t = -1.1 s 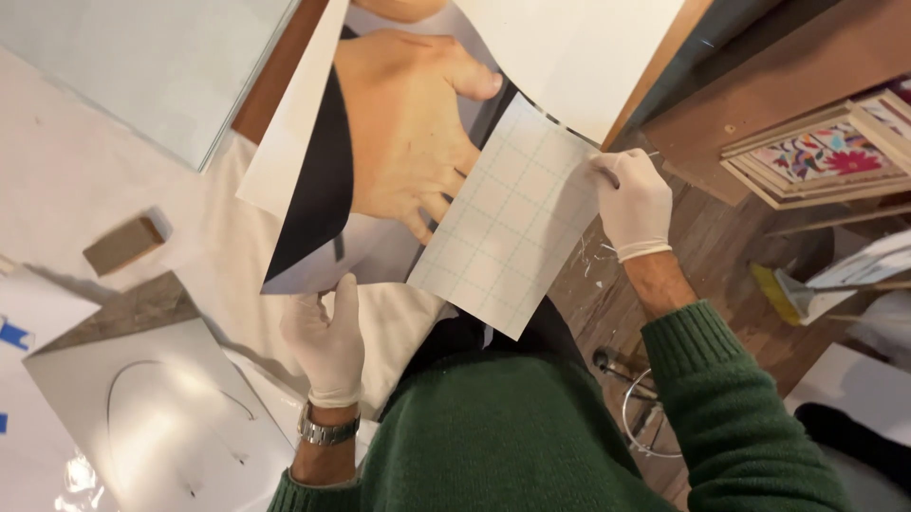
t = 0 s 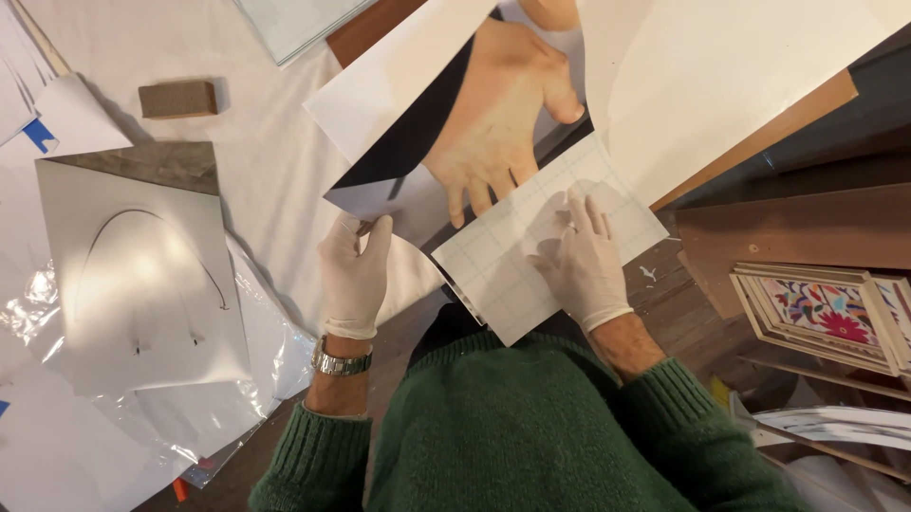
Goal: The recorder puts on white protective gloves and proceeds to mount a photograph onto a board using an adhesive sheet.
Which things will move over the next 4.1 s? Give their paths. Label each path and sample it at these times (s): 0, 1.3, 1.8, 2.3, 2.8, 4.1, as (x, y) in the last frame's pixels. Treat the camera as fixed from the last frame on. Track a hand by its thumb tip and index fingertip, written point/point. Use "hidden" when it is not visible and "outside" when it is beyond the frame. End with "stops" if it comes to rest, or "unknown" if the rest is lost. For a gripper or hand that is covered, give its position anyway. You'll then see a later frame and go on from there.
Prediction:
photograph of a hand: (498, 164) (476, 163) (483, 172) stops
white grid-lined backing sheet: (548, 239) (527, 236) (489, 182) (463, 145) (455, 133) (444, 109)
left hand: (385, 221)/(380, 201) (328, 174)/(303, 161) (472, 257)/(454, 213) (455, 185)/(421, 162) (446, 154)/(408, 124) (434, 127)/(394, 94)
right hand: (534, 259)/(549, 244) (498, 256)/(487, 208) (470, 210)/(457, 162) (459, 171)/(433, 128) (458, 143)/(433, 97) (448, 110)/(448, 49)

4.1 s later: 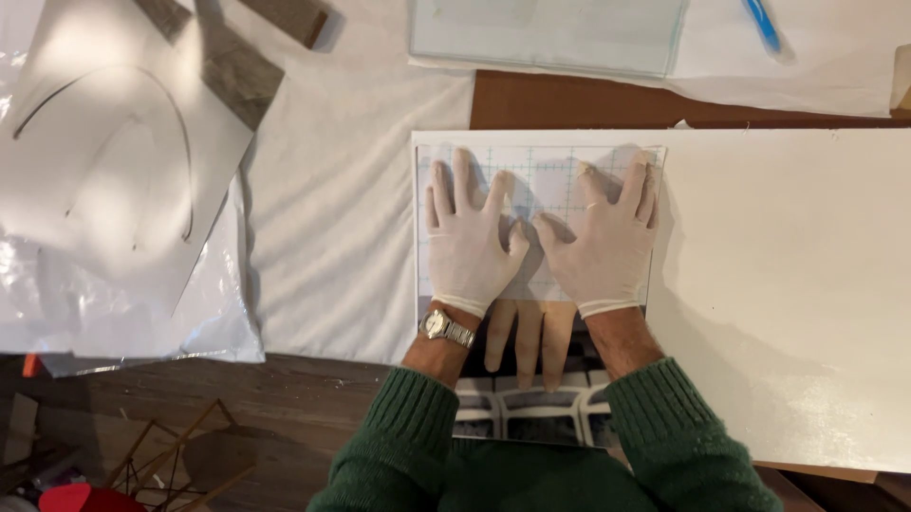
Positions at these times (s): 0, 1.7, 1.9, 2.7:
white grid-lined backing sheet: (537, 223) (514, 233) (514, 233) (506, 342)
brown rectangular squeegee block: (288, 14) (312, 7) (365, 103) outside
left hand: (514, 230)/(502, 172) (382, 371)/(373, 363) (374, 372)/(370, 360) (527, 418)/(522, 348)
right hand: (539, 222)/(585, 169) (293, 25)/(313, 5) unknown

